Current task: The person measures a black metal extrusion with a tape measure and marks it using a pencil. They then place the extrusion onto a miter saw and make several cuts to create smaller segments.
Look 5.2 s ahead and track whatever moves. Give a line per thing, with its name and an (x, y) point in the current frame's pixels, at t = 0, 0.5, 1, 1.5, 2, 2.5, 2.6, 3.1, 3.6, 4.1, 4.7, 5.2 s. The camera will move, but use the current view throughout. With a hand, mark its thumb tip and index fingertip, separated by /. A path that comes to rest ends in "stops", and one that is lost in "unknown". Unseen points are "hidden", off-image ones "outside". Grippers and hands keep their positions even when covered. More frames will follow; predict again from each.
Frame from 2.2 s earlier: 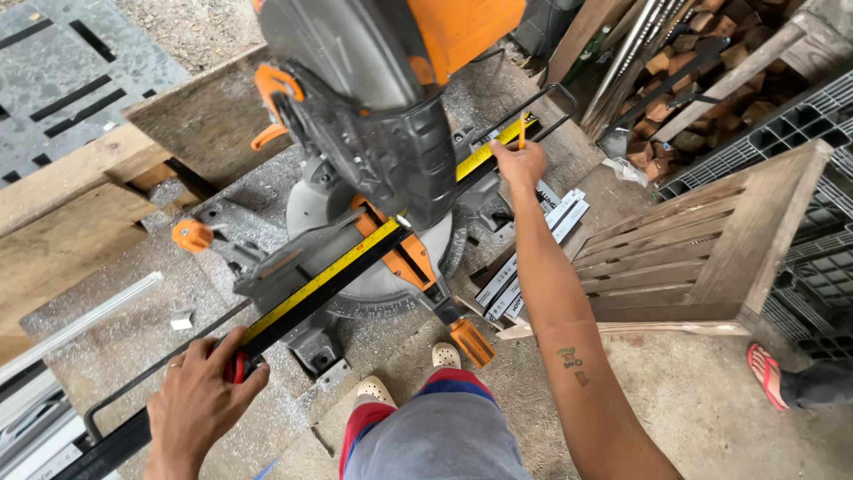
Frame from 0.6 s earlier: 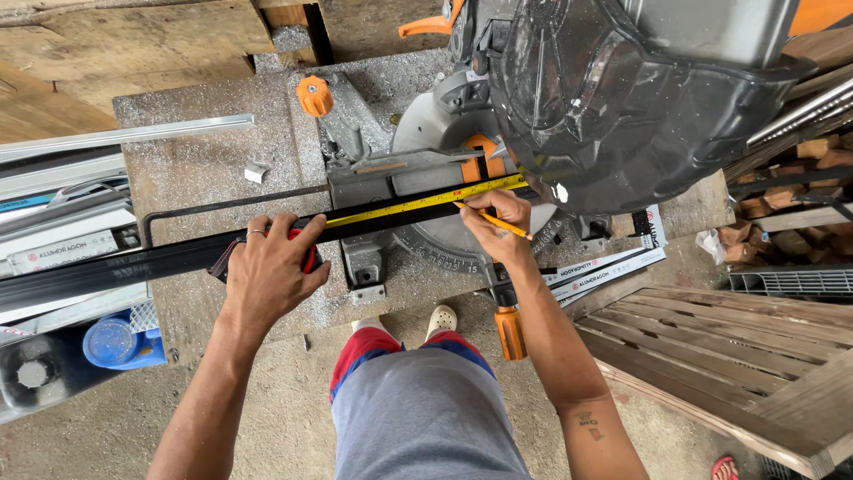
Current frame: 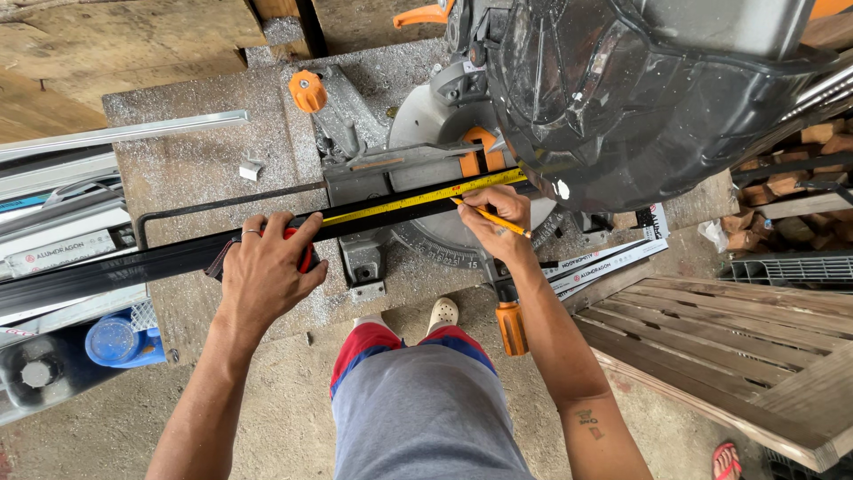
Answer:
red tape measure with yellow blade: (301, 252) (301, 252) (299, 253) (317, 304) (309, 316) (255, 289) (251, 287) (229, 279) stops
orange pencil: (493, 217) (494, 218) (493, 217) (647, 225) (419, 252) (278, 260) stops
long black metal extrusion: (327, 229) (327, 229) (327, 229) (327, 229) (327, 229) (327, 229) (327, 229) (341, 198) (338, 199) (343, 178) (330, 175) (325, 180)
orange and gray miter saw head: (637, 83) (637, 83) (637, 83) (637, 83) (637, 83) (637, 83) (637, 83) (581, 71) (578, 72) (628, 119) (664, 146) (661, 154)
left hand: (326, 265)/(317, 219) (326, 266)/(319, 218) (326, 267)/(317, 220) (343, 330)/(336, 288) (330, 363)/(282, 298) (260, 298)/(238, 269) (287, 268)/(254, 240) (363, 210)/(310, 159) (367, 213)/(308, 156) (361, 201)/(305, 172) (342, 193)/(296, 163) (344, 201)/(286, 184)
right hand: (462, 203)/(467, 204) (462, 204)/(468, 206) (462, 202)/(469, 203) (687, 210)/(648, 185) (396, 272)/(388, 275) (299, 342)/(294, 301) (375, 324)/(366, 291) (765, 115)/(777, 96) (778, 110)/(785, 83) (819, 130)/(838, 84) (746, 239)/(775, 238) (764, 261)/(776, 254)

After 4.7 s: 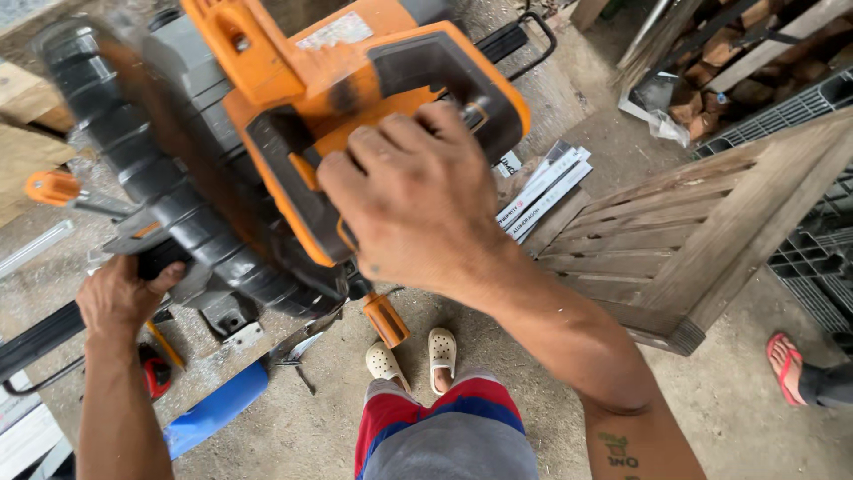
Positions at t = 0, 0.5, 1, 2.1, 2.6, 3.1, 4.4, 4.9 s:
long black metal extrusion: (155, 259) (156, 265) (157, 262) (158, 252) (165, 257) (158, 266) (52, 328) outside
orange and gray miter saw head: (260, 140) (282, 144) (294, 143) (315, 163) (287, 144) (173, 41) (318, 31) (318, 31)
left hand: (186, 268)/(139, 258) (194, 273)/(142, 279) (193, 273)/(144, 287) (188, 265)/(135, 262) (191, 265)/(139, 266) (189, 268)/(135, 266) (173, 269)/(119, 268) (19, 398)/outside
right hand: (343, 196)/(354, 187) (383, 206)/(380, 197) (391, 208)/(386, 198) (398, 232)/(400, 215) (395, 223)/(366, 183) outside (415, 212)/(417, 203) (135, 314)/(94, 293)

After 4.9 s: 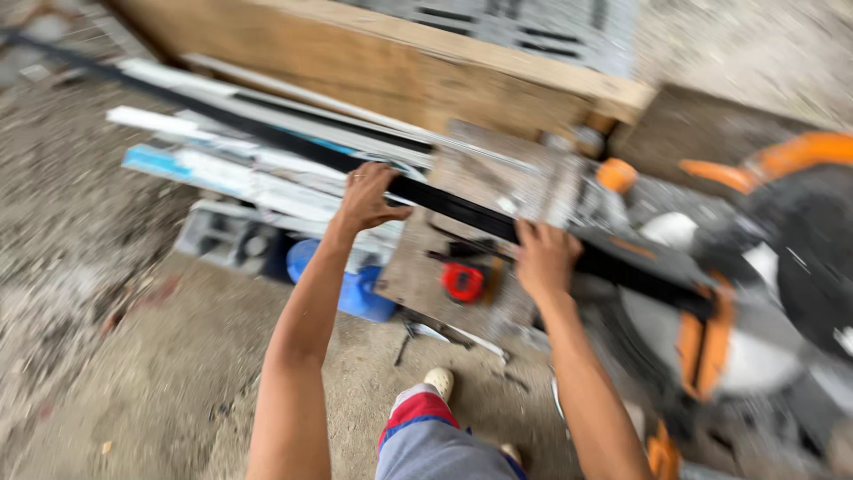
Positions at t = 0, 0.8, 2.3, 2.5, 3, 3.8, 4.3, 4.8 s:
red tape measure with yellow blade: (462, 281) (462, 281) (519, 369) (480, 336) (522, 307) (542, 299) stops
orange pencil: (485, 283) (485, 283) (580, 376) outside outside outside (798, 421) (801, 418)
long black metal extrusion: (360, 168) (463, 256) (514, 273) stops
left hand: (409, 212)/(400, 174) (460, 265)/(470, 234) (518, 404)/(545, 339) (480, 362)/(508, 322) (525, 330)/(534, 294) (552, 319)/(561, 282) stops
right hand: (513, 252)/(519, 221) (716, 355)/(747, 337) (537, 389)/(552, 378) (747, 457)/(754, 454) outside outside (747, 391)/(754, 387) (749, 386)/(755, 385)

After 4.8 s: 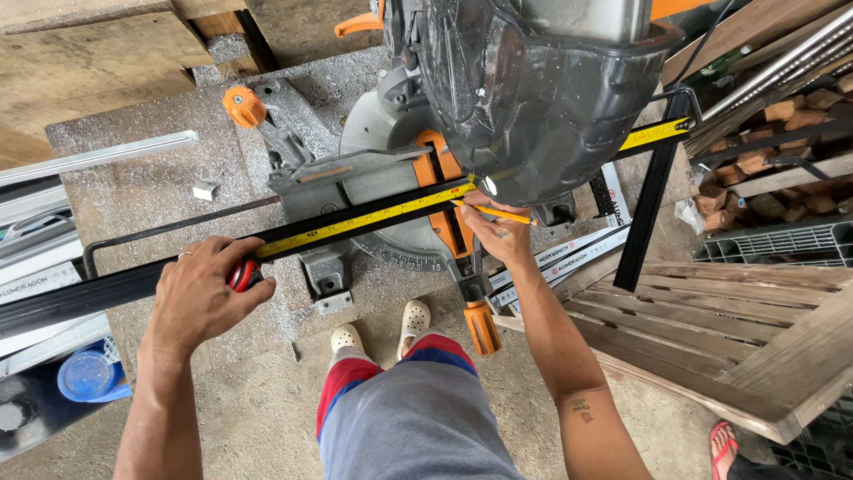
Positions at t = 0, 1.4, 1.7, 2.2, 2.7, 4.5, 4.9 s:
red tape measure with yellow blade: (243, 273) (264, 336) (188, 419) (154, 442) (210, 322) (227, 319) (227, 319)
orange pencil: (496, 212) (637, 221) (651, 241) (452, 269) (214, 274) (237, 280) (237, 280)
long black metal extrusion: (293, 232) (293, 232) (293, 232) (293, 232) (293, 232) (253, 167) (239, 176)
orange and gray miter saw head: (540, 80) (540, 80) (540, 80) (540, 80) (540, 80) (499, 88) (496, 118)
left hand: (271, 285)/(257, 245) (285, 353)/(278, 316) (203, 443)/(209, 399) (170, 471)/(150, 389) (216, 326)/(174, 298) (301, 201)/(254, 172) (305, 205)/(261, 168)
right hand: (466, 206)/(468, 202) (649, 211)/(619, 191) (622, 214)/(626, 225) (409, 289)/(401, 295) (198, 345)/(204, 294) (710, 135)/(745, 87) (676, 202)/(698, 196)

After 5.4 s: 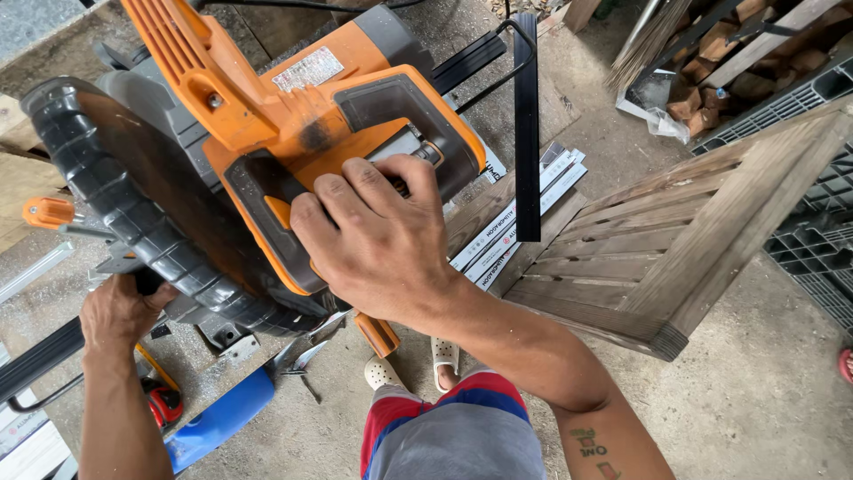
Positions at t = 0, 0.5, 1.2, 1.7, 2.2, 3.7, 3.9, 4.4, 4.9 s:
long black metal extrusion: (145, 281) (150, 275) (149, 263) (168, 256) (186, 258) (113, 322) (81, 358) (135, 344) (246, 287)
orange and gray miter saw head: (233, 160) (241, 164) (263, 180) (239, 159) (144, 57) (228, 87) stops
short black extrusion segment: hidden hidden hidden hidden (342, 146) (489, 98) (565, 120) stops
left hand: (187, 285)/(142, 281) (184, 281)/(136, 272) (181, 282)/(133, 284) (182, 280)/(133, 280) (183, 281)/(130, 275) (162, 290)/(106, 291) (143, 322)/(85, 310) (186, 357)/(149, 331) (138, 373)/(94, 353)
right hand: (316, 217)/(308, 203) (317, 224)/(314, 207) (343, 245)/(343, 230) (328, 230)/(299, 198) (264, 16)/outside (451, 158)/(462, 143) (279, 278)/(274, 270) (215, 330)/(184, 317) (369, 206)/(350, 188)

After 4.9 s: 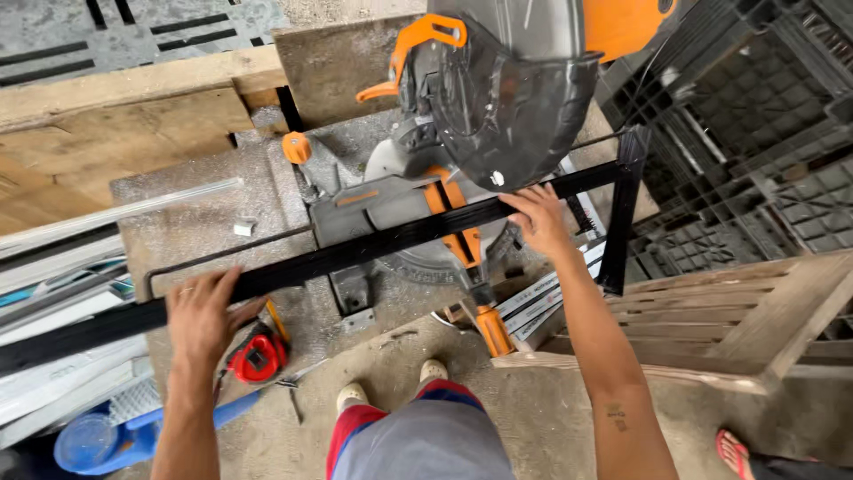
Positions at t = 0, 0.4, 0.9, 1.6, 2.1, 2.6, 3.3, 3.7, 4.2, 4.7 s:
red tape measure with yellow blade: (257, 357) (257, 357) (269, 361) (384, 313) (343, 289) (339, 264) (317, 260) (307, 260) stops
orange pencil: (277, 320) (274, 318) (270, 316) (419, 286) (706, 199) (614, 142) (606, 175) (541, 187) stops
long black metal extrusion: (293, 271) (309, 249) (316, 251) stops
left hand: (263, 298)/(238, 267) (311, 263)/(294, 237) (293, 378)/(255, 328) (397, 336)/(372, 269) (362, 307)/(351, 263) (351, 280)/(334, 242) (332, 280)/(319, 245) (324, 280)/(311, 243) stops
right hand: (508, 211)/(500, 192) (522, 194)/(523, 177) (294, 322)/(290, 315) (399, 313)/(397, 296) (668, 176)/(666, 182) (590, 148)/(597, 161) (608, 160)/(570, 169) (496, 193)/(497, 188) (498, 189)/(501, 184) (499, 184)/(502, 181)

